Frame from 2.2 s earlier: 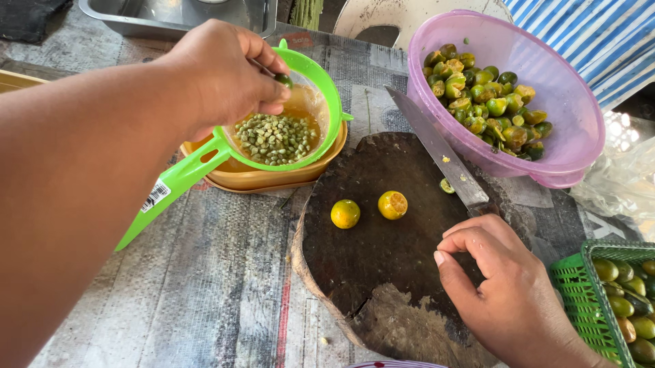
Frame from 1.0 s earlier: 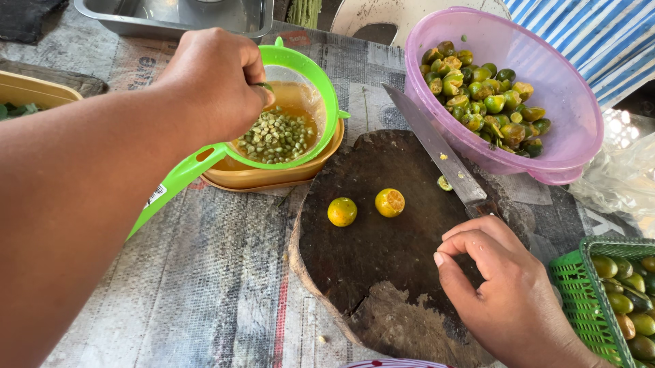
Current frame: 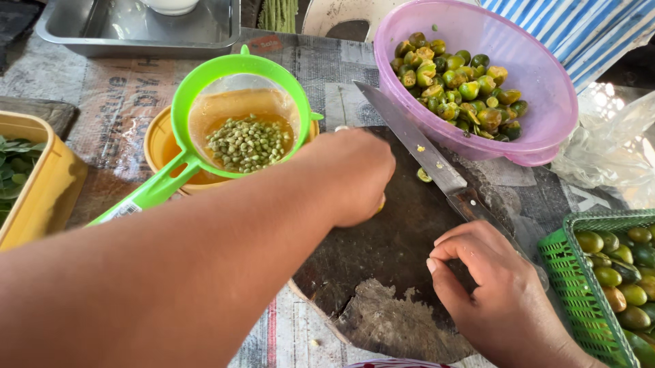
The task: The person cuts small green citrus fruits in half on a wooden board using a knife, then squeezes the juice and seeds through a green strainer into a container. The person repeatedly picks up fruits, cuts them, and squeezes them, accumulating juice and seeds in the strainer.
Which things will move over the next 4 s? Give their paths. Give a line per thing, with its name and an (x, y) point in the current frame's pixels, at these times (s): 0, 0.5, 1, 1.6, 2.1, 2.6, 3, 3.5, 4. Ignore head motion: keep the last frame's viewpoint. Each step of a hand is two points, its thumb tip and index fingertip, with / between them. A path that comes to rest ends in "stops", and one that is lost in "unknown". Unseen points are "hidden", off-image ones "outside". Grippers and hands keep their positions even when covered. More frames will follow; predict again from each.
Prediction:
yellow-orange calamansi with cut top: (379, 202) (380, 196) (250, 74) (229, 95) (239, 106) (240, 104) (234, 102) (239, 106) (241, 101)
left hand: (371, 199)/(360, 189) (366, 200)/(377, 192) (261, 98)/(231, 64) (241, 106)/(229, 87) (243, 122)/(230, 98) (242, 118)/(231, 100) (243, 107)/(221, 105) (248, 99)/(239, 95) (238, 107)/(235, 94)
right hand: (434, 265)/(443, 260) (431, 264)/(439, 255) (418, 213)/(425, 203) (412, 203)/(417, 192) (413, 201)/(419, 192) (411, 203)/(417, 194) stops

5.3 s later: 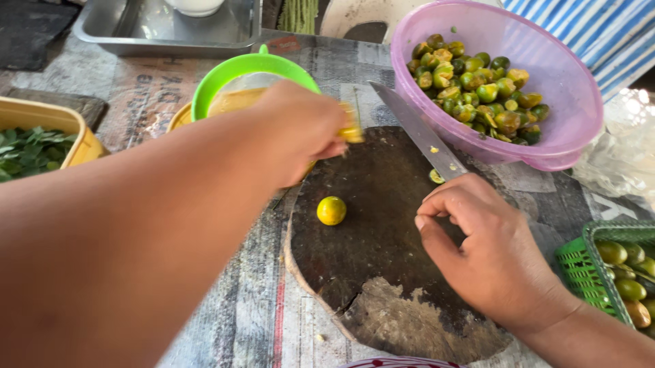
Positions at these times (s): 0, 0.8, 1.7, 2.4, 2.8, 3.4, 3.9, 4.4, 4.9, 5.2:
yellow-orange calamansi with cut top: (349, 125) (487, 136) stops
round yellow-green calamansi: (331, 211) hidden (261, 83) (245, 104) (251, 104) (252, 99) (249, 95) (243, 99) (236, 105) (314, 100)
left hand: (338, 120)/(334, 125) (349, 223)/(340, 190) (258, 78)/(256, 71) (251, 117)/(238, 97) (263, 106)/(236, 105) (251, 115)/(248, 88) (251, 94)/(239, 89) (239, 96)/(232, 94) (228, 109)/(231, 104) (311, 105)/(307, 105)
right hand: (424, 227)/(430, 215) (426, 231)/(432, 222) (410, 223)/(415, 214) (408, 225)/(413, 216) (406, 222)/(412, 213) (410, 225)/(413, 217) (411, 226)/(416, 218) (409, 228)/(414, 219) (410, 231)/(415, 222) (433, 250)/(439, 241)

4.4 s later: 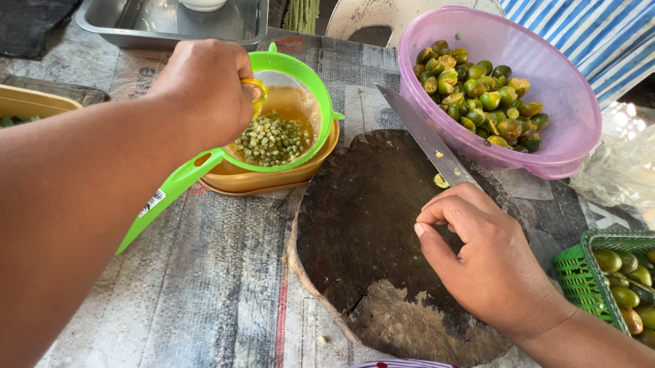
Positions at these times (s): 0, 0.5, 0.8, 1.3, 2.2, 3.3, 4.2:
kitchen knife with dark wooden handle: (456, 176) (456, 176) (456, 176) (456, 176) (550, 154) outside outside
round yellow-green calamansi: (257, 96) (250, 102) (329, 100) hidden hidden hidden hidden
left hand: (253, 93)/(245, 91) (242, 106)/(244, 101) (327, 105)/(322, 105) (498, 120)/(494, 117) outside (581, 278)/(594, 263) outside
right hand: (422, 234)/(427, 225) (423, 236)/(428, 227) (445, 257)/(452, 248) (528, 281)/(536, 260) (594, 268)/(580, 261) outside outside

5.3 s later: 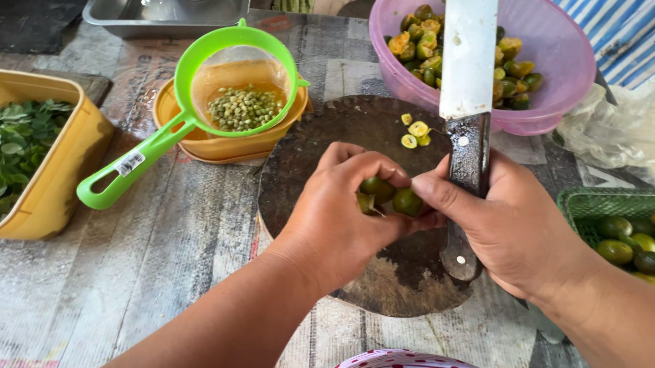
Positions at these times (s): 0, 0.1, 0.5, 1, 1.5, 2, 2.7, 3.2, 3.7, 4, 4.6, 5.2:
kitchen knife with dark wooden handle: (467, 92) (454, 91) (428, 98) (419, 100) (408, 109) (425, 99) (406, 159) (383, 179) (389, 192) (394, 197) (379, 187) (387, 182)
small green calamansi: (407, 201) (399, 202) (395, 195) (389, 188) (389, 188) (379, 177) (354, 159) (342, 162) (341, 157) stops
plump olive-green calamansi: (377, 188) (371, 188) (338, 196) (345, 193) (352, 190) (359, 187) (339, 177) (325, 171) (323, 165) stops
small olive-green calamansi: (363, 203) (358, 203) (329, 210) hidden hidden hidden hidden hidden hidden hidden hidden hidden
thin green stem: (380, 211) (375, 210) hidden hidden hidden hidden hidden (359, 208) stops
left hand: (407, 226)/(393, 185) (406, 228)/(387, 187) (362, 218)/(352, 195) (371, 223)/(360, 194) (380, 206)/(374, 190) (378, 194)/(368, 171) (356, 170)/(355, 150) (341, 175)/(331, 161) (349, 167)/(333, 157) (347, 167)/(333, 163) stops
right hand: (429, 182)/(431, 183) (418, 185)/(419, 182) (400, 202)/(398, 190) (384, 194)/(404, 182) (395, 191)/(401, 185) (399, 186)/(401, 172) (438, 229)/(458, 224) (440, 248)/(458, 227) (450, 256)/(463, 231) (453, 266)/(472, 245) (430, 253)/(456, 239) (433, 248)/(464, 232)

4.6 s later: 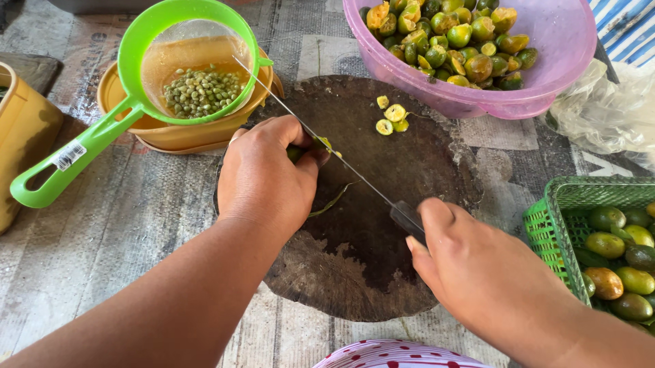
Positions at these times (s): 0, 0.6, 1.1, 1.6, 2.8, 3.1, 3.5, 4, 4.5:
kitchen knife with dark wooden handle: (360, 177) (367, 171) (381, 186) (393, 189) (429, 155) (430, 160) (437, 163) (437, 169) (433, 178)
small green calamansi: (318, 144) (321, 142) (319, 141) (297, 145) (309, 154) (325, 156) (330, 150) (333, 157) (263, 137)
plump olive-green calamansi: (295, 153) (299, 152) (300, 149) (278, 149) (332, 112) (357, 105) (355, 100) (348, 110) (349, 102)
left hand: (319, 156)/(303, 152) (319, 160)/(305, 150) (319, 158)/(305, 148) (294, 158)/(288, 137) (308, 79)/(326, 100) (348, 98)/(348, 90) (353, 102)/(349, 78) (358, 112)/(344, 94) (359, 113)/(336, 99)
right hand: (411, 248)/(440, 233) (415, 243)/(448, 226) (424, 255)/(461, 241) (444, 260)/(480, 250) (461, 228)/(497, 227) (466, 236)/(499, 231) (469, 237)/(506, 235) (471, 244)/(508, 239) (468, 247)/(499, 237)

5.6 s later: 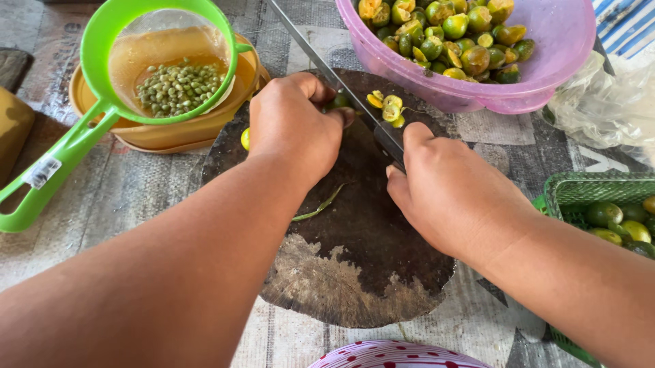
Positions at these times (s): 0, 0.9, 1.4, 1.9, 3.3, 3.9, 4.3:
kitchen knife with dark wooden handle: (358, 106) (401, 167) (418, 187) (427, 180) (441, 180) (438, 194) (444, 204)
plump olive-green calamansi: (339, 101) (342, 105) (337, 127) (276, 108) stops
left hand: (347, 114)/(331, 106) (349, 118)/(329, 108) (331, 138)/(313, 105) (270, 120)/(260, 97) (366, 133)/(349, 117) (355, 123)/(343, 111) (354, 125)/(343, 110)
right hand: (393, 175)/(427, 166) (419, 223)/(454, 209) (452, 261)/(491, 255) (462, 253)/(503, 255) (469, 260)/(510, 265) (474, 274)/(518, 272) (478, 280)/(517, 274)

